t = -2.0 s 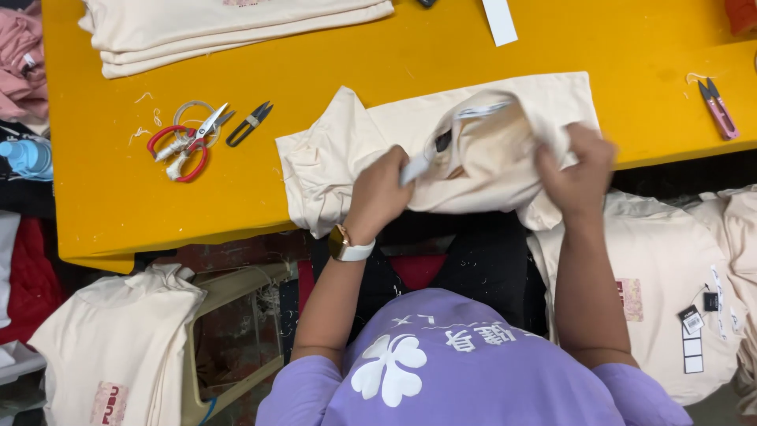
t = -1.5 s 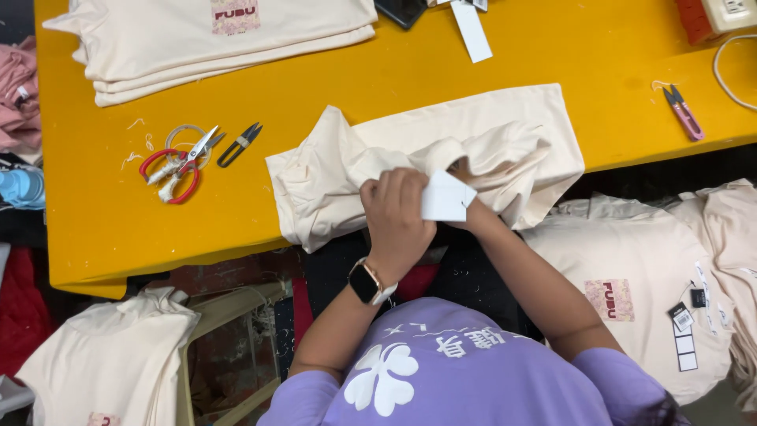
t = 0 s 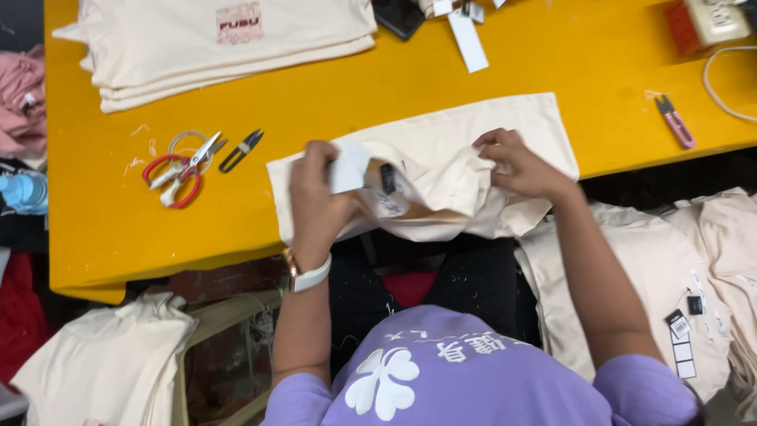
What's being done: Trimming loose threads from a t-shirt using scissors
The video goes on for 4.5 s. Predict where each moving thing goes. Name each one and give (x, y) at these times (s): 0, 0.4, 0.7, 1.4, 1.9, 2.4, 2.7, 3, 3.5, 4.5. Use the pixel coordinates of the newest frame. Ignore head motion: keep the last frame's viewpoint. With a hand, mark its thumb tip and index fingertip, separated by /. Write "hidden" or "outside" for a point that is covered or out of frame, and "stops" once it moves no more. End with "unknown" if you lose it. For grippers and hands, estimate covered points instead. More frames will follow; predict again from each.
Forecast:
cream FUBU t-shirt: (428, 168) (437, 178) (458, 123) (432, 146) (420, 149) (417, 152) (418, 150) (420, 149) (422, 151) (429, 159)
left hand: (348, 172)/(339, 159) (221, 128)/(207, 131) (323, 27)/outside (532, 124)/(503, 88) (435, 123)/(410, 109) (403, 141)/(394, 121) (413, 143)/(406, 121) (454, 179)/(453, 173) (447, 178)/(438, 171) (389, 167)/(399, 138)
right hand: (495, 177)/(475, 161) (577, 265)/(580, 246) (697, 19)/(686, 30) (590, 63)/(597, 63) (528, 86)/(509, 72) (476, 112)/(472, 105) (481, 164)/(478, 151) (462, 174)/(471, 183) (543, 191)/(553, 195) (572, 189)/(557, 174)

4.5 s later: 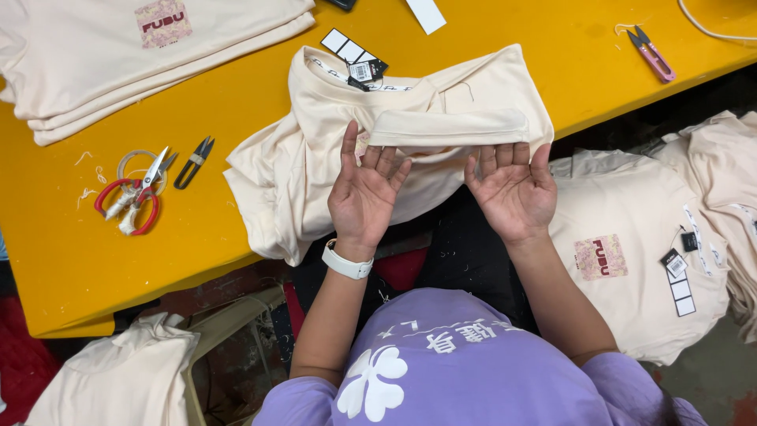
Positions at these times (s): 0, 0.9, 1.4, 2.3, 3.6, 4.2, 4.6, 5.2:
cream FUBU t-shirt: (388, 142) (378, 150) (380, 157) (371, 158) (367, 142) stops
black thread snips: (194, 162) (194, 162) (194, 162) (205, 152) (370, 180) (342, 176) (365, 173) (359, 175)
left hand: (346, 158)/(353, 124) (360, 186)/(382, 148) (339, 201)/(360, 179) (209, 158)/(193, 156) (381, 173)/(385, 161) (368, 167)/(365, 160) (376, 175)/(374, 164) (368, 177)/(373, 164)
right hand: (545, 149)/(526, 137) (543, 137)/(520, 159) (546, 158)/(519, 199) (410, 180)/(423, 117) (400, 182)/(414, 143) (403, 185)/(414, 144) (401, 188)/(410, 147) (396, 191)/(404, 148)

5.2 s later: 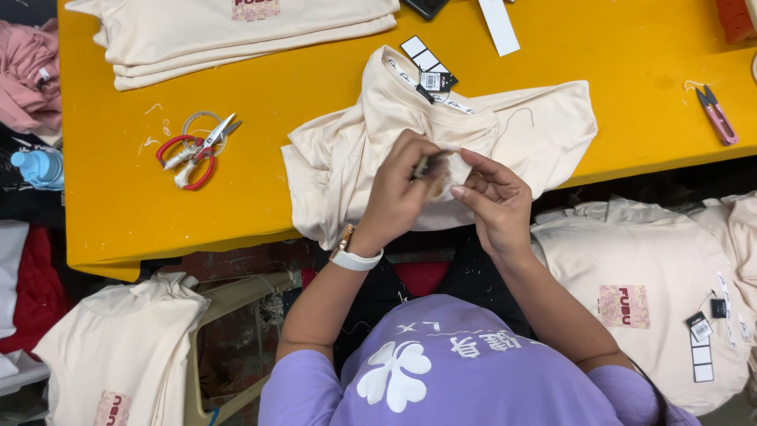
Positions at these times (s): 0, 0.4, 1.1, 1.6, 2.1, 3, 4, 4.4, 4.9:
black thread snips: (427, 166) (453, 194) (428, 170) (411, 164) (409, 163) (414, 163) (455, 174) (451, 164) (450, 174)
left hand: (433, 171)/(443, 158) (427, 182)/(454, 180) (436, 178)/(433, 169) (432, 172)/(428, 166) (432, 168)/(425, 161) (441, 173)/(435, 159) (457, 187)/(461, 170) (450, 181)/(456, 160) (465, 185)/(462, 173)
right hand: (449, 191)/(466, 152) (452, 194)/(467, 155) (454, 194)/(474, 155) (457, 195)/(477, 156) (461, 193)/(475, 159) (464, 197)/(476, 161) (469, 199)/(479, 159) stops

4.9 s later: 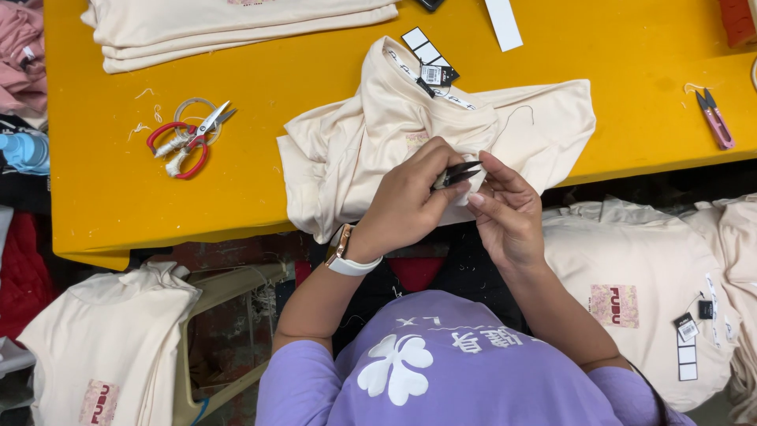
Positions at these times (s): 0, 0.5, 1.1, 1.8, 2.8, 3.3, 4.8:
cream FUBU t-shirt: (432, 133) (430, 142) (434, 145) (437, 146) (430, 143) (421, 147) (421, 147)
black thread snips: (454, 175) (366, 144) (433, 197) (393, 166) (412, 176) (375, 173) (362, 175)
red-handled scissors: (190, 140) (190, 140) (190, 140) (190, 140) (190, 140) (190, 140) (450, 199)
left hand: (466, 185)/(464, 173) (380, 134)/(381, 142) (453, 219)/(448, 213) (417, 150)/(428, 141) (432, 172)/(431, 166) (392, 174)/(383, 154) (469, 216)/(459, 198)
right hand: (474, 200)/(485, 159) (534, 168)/(541, 124) (603, 179)/(597, 138) (483, 168)/(491, 164) (501, 125)/(525, 68) (474, 150)/(500, 100) (489, 165)/(539, 99)

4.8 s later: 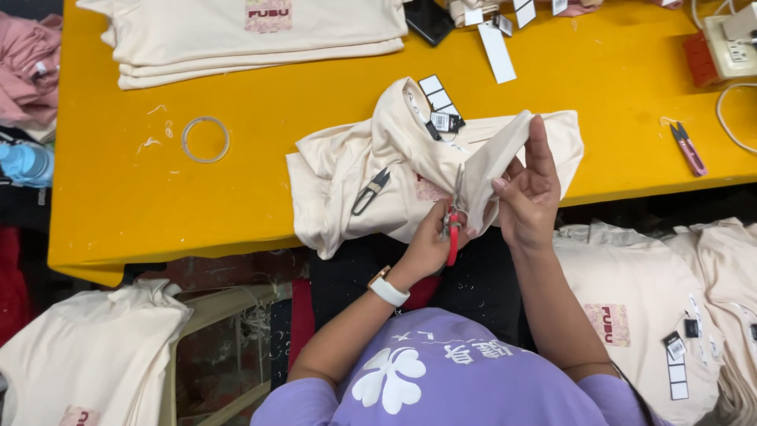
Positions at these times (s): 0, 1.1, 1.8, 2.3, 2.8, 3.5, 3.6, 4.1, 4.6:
left hand: (472, 232)/(462, 215) (439, 243)/(443, 216) (444, 245)/(446, 218) (440, 248)/(442, 223) (438, 248)/(443, 230) (441, 249)/(446, 233) (439, 248)/(445, 234) (444, 248)/(448, 230) (450, 245)/(450, 224)
right hand: (493, 183)/(538, 124) (487, 193)/(535, 143) (488, 191)/(527, 147) (484, 194)/(522, 148) (486, 195)/(512, 158) (480, 197)/(510, 152) (487, 194)/(510, 159) (482, 196)/(511, 154) (479, 202)/(510, 156)

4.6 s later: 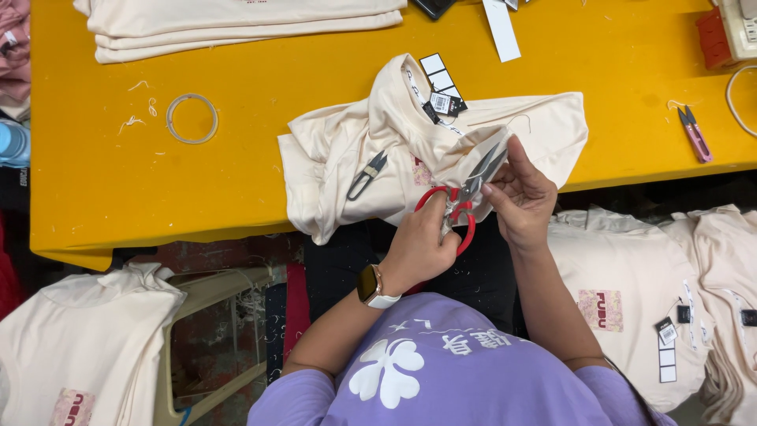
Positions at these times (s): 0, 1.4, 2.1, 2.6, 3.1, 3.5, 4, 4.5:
cream FUBU t-shirt: (422, 147) (429, 147) (427, 146) (430, 157) (447, 144) (432, 133) (430, 128) (430, 126)
black thread snips: (367, 175) (367, 175) (367, 175) (349, 150) (261, 135) (195, 123) stops
red-handled scissors: (459, 202) (221, 158) stops
left hand: (450, 233)/(450, 211) (454, 201)/(443, 201) (454, 212)/(445, 212) (340, 156)/(341, 154) (226, 92)/(218, 93) (260, 63)/(249, 62) (289, 63)/(268, 76) (242, 48)/(238, 33)
right hand: (481, 188)/(515, 140) (456, 205)/(527, 141) (479, 184)/(527, 125) (441, 189)/(416, 158) (669, 104)/(694, 96) (395, 44)/outside (360, 52)/outside (336, 109)/(357, 38)

